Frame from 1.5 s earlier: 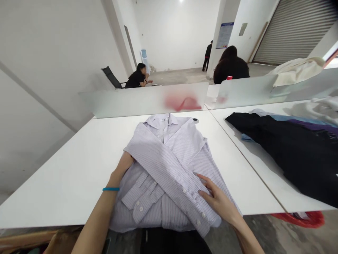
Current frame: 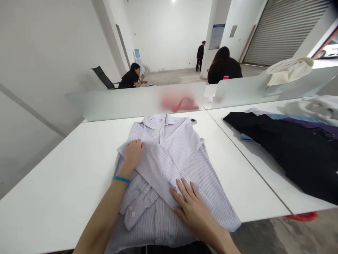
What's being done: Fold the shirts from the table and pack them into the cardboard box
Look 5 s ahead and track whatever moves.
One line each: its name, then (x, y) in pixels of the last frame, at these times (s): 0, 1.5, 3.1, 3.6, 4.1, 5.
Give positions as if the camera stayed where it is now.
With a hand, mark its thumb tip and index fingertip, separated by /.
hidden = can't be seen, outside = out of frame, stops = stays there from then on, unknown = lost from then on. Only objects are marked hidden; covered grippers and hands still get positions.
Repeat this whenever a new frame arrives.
lavender striped shirt: (165, 176) (165, 170) (164, 186) (162, 179) (160, 170) (161, 153)
left hand: (144, 143)/(141, 141) (156, 141)/(154, 134) outside unknown
right hand: (174, 206)/(169, 189) (173, 212)/(166, 193) outside unknown

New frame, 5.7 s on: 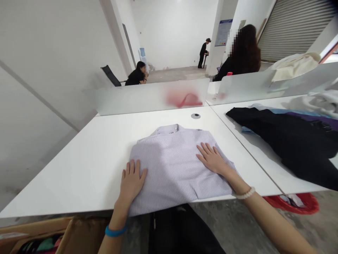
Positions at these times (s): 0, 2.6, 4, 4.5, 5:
lavender striped shirt: (174, 168) (145, 169) (95, 228) outside outside
right hand: (197, 155)/(197, 146) (118, 223)/(122, 192) (117, 157)/(120, 151) outside outside

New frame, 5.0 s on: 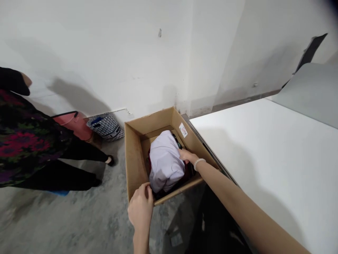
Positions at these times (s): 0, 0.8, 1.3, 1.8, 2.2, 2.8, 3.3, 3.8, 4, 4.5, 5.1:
left hand: (147, 187)/(148, 184) (144, 183)/(145, 181) (150, 181)/(151, 177) (297, 232)/(313, 238) outside outside outside outside outside outside outside

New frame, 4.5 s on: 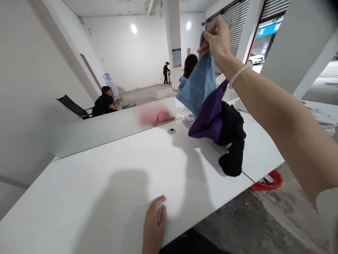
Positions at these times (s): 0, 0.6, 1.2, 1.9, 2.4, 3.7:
blue checked shirt: (198, 83) (150, 163) (157, 159) (156, 198) (156, 199) (138, 185)
black garment: (232, 138) (241, 129) stops
purple garment: (209, 119) (203, 154) (213, 134) (218, 135) stops
left hand: (163, 207)/(165, 199) (141, 211)/(124, 203) (154, 181)/(153, 174) (154, 242)/(152, 221) (139, 202)/(140, 191) (122, 223)/(133, 207)
right hand: (210, 25)/(208, 34) (202, 151)/(198, 143) (219, 140)/(217, 133) (195, 182)/(193, 173) (200, 183)/(200, 185) unknown

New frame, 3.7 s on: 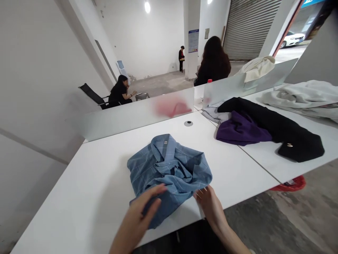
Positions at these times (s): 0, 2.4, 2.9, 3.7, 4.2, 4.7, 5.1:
blue checked shirt: (169, 173) (170, 183) (161, 191) (165, 178) (165, 178) (165, 181) (166, 181)
left hand: (157, 203)/(163, 191) (142, 198)/(141, 194) unknown

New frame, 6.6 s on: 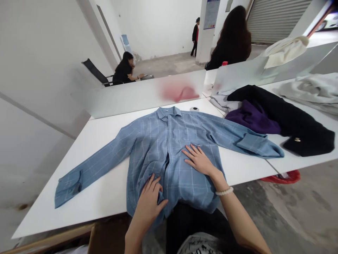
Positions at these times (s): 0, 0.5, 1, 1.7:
left hand: (164, 198)/(163, 194) (115, 213)/(115, 206) (140, 215)/(133, 200) (143, 205)/(143, 197)
right hand: (186, 161)/(182, 151) (191, 171)/(184, 167) (168, 219)/(162, 217) (185, 210)/(177, 207)

